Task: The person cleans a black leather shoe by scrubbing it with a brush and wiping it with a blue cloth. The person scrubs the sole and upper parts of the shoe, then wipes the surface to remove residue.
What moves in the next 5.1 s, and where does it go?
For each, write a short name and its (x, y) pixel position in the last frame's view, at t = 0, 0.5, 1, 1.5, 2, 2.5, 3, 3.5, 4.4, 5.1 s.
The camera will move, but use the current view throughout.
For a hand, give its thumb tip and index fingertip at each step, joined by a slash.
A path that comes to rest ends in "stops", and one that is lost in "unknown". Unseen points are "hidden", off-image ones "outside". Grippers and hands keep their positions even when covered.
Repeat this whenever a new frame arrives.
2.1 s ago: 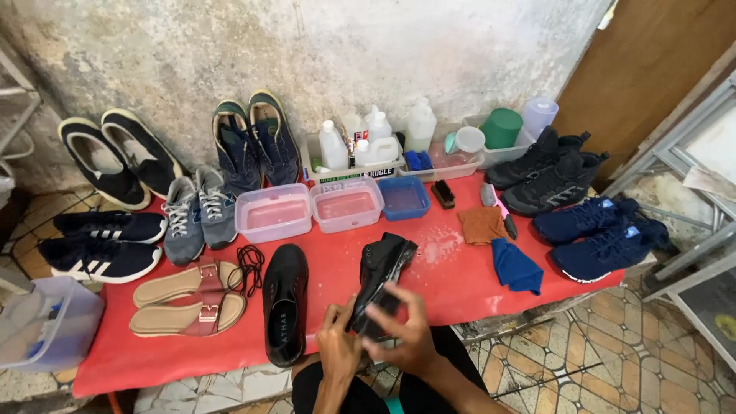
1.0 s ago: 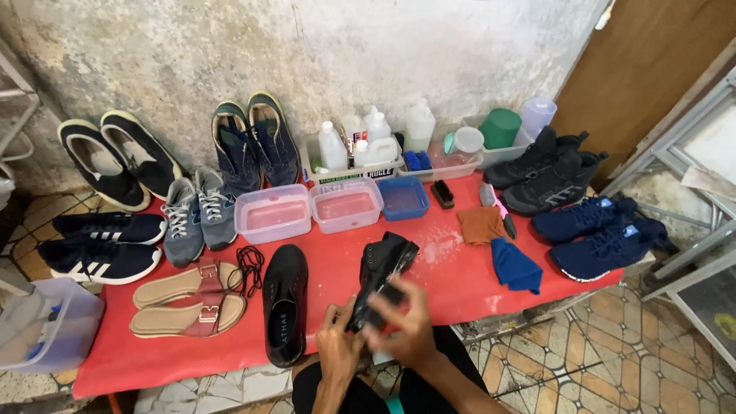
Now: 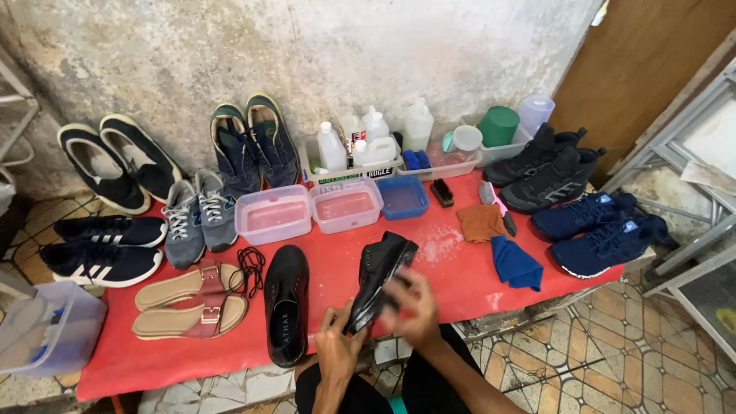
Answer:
black shoe brush: (397, 291) (384, 308) (406, 277) (404, 280) (387, 303) (410, 275) (398, 290) (381, 311) (402, 283) (407, 268)
right hand: (388, 308)/(388, 283) (375, 331)/(376, 304) (399, 288)/(404, 265) (397, 293)/(396, 269) (377, 325)/(379, 298) (398, 285)/(405, 263) (384, 307)/(392, 282) (367, 333)/(371, 309) (392, 298)/(399, 275) (395, 280)/(401, 257)

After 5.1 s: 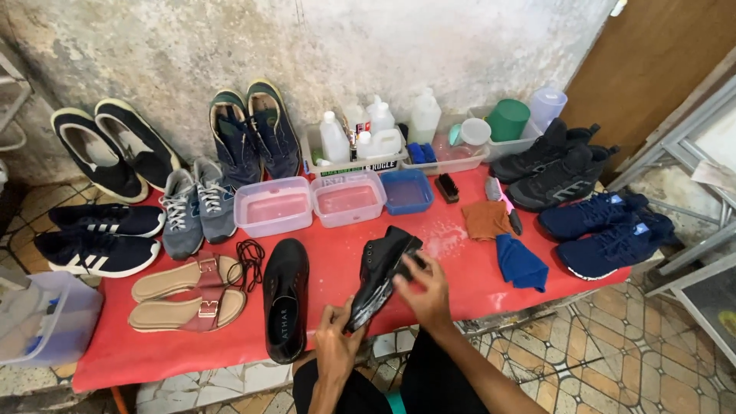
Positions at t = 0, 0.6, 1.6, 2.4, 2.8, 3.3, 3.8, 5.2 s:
black shoe brush: (411, 267) (399, 283) (393, 298) (402, 277) (383, 295) (379, 294) (387, 294) (362, 303)
left hand: (362, 324)/(352, 296) (360, 326)/(353, 295) (361, 325)/(353, 297) (357, 323)/(353, 294) (358, 321)/(353, 290) (355, 324)/(350, 294) (354, 321)/(348, 292) (348, 328)/(349, 296)
right hand: (398, 279)/(405, 255) (390, 305)/(391, 278) (380, 319)/(383, 290) (390, 296)/(394, 269) (370, 316)/(374, 287) (366, 317)/(368, 287) (375, 317)/(378, 289) (352, 325)/(352, 300)

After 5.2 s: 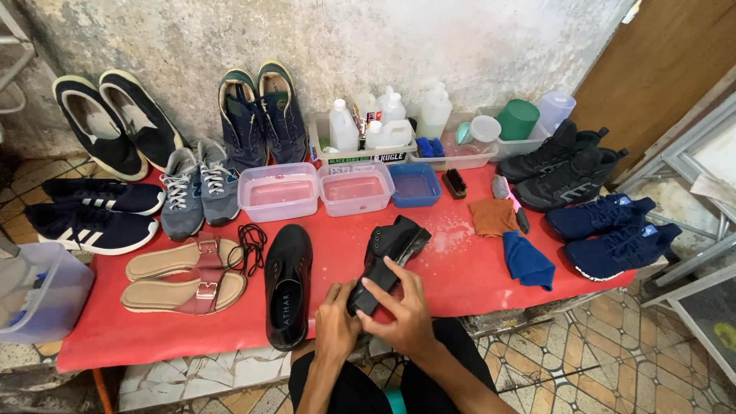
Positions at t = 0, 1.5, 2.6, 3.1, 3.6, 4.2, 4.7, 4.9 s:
black shoe brush: (374, 285) (410, 262) (395, 268) (404, 263) (406, 259) (414, 257) (403, 273) (422, 254)
left hand: (353, 315)/(357, 282) (366, 305)/(352, 278) (364, 308)/(351, 279) (362, 311)/(350, 284) stops
right hand: (362, 308)/(364, 281) (387, 278)/(398, 252) (374, 284)/(383, 259) (387, 276)/(396, 253) (393, 274)/(399, 252) (399, 269)/(408, 247) (390, 293)/(394, 266) (407, 264)/(417, 243)

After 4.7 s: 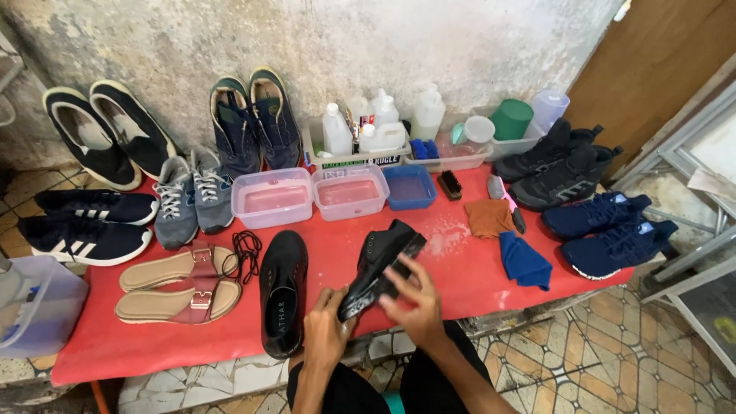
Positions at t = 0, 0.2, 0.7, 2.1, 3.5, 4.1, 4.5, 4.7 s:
black shoe brush: (396, 278) (415, 258) (404, 268) (381, 291) (388, 280) (371, 289) (363, 307) (403, 262)
left hand: (351, 319)/(347, 285) (352, 318)/(346, 286) (355, 314)/(345, 286) (351, 315)/(343, 284) (358, 316)/(349, 284) (350, 321)/(350, 283) (336, 319)/(351, 285) (356, 319)/(350, 283)
right hand: (383, 299)/(386, 271) (400, 268)/(410, 247) (388, 281)/(398, 258) (375, 310)/(376, 283) (368, 293)/(376, 269) (357, 312)/(361, 289) (349, 334)/(353, 306) (390, 277)/(398, 254)

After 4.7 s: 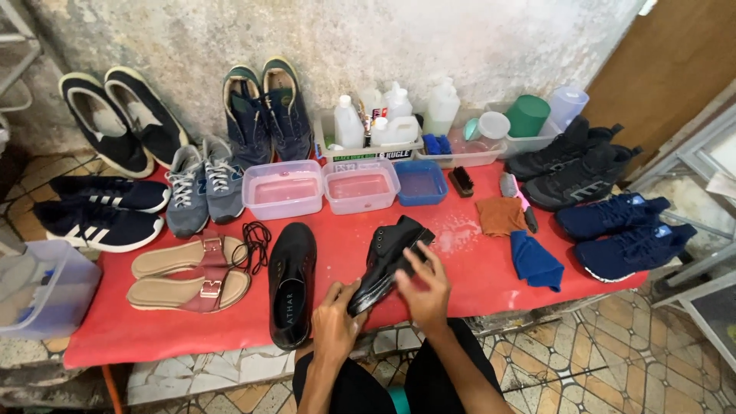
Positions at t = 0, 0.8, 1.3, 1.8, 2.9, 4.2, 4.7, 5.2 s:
black shoe brush: (413, 258) (394, 275) (451, 259) (470, 268) stops
blue cloth: (536, 261) (536, 261) (536, 261) (536, 261) (464, 236) (364, 289) (365, 306) (404, 276)
right hand: (399, 273)/(407, 250) (376, 292)/(382, 267) (436, 271)/(469, 235) (488, 261)/(506, 243) (468, 229)/(464, 230) (372, 308)/(359, 305) (362, 330)/(357, 327) (404, 280)/(404, 262)

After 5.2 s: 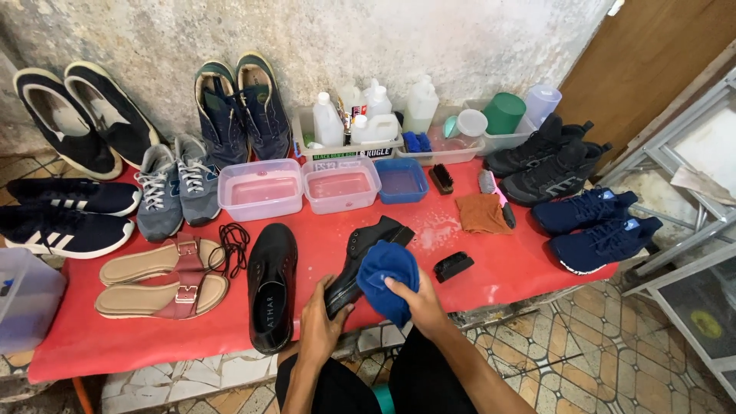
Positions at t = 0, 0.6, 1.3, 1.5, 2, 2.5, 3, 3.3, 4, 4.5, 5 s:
blue cloth: (386, 277) (354, 280) (341, 303) (351, 289) (388, 254) (373, 262) (337, 310) (345, 304) (395, 247) (339, 336) (375, 268)
left hand: (353, 304)/(334, 276) (351, 303)/(339, 282) (337, 306)/(341, 279) (348, 308)/(338, 277) (350, 303)/(339, 276) (350, 301)/(339, 275) (335, 299)/(340, 283) (337, 309)/(341, 279) (352, 308)/(341, 277) (344, 305)/(336, 274) (353, 306)/(337, 276)
right hand: (387, 280)/(387, 261) (369, 293)/(357, 274) (351, 312)/(342, 295) (387, 288)/(354, 281) (407, 266)/(389, 250) (394, 281)/(376, 260) (334, 322)/(330, 312) (354, 311)/(344, 301) (410, 276)/(401, 241) (368, 348)/(337, 322) (394, 289)/(369, 262)

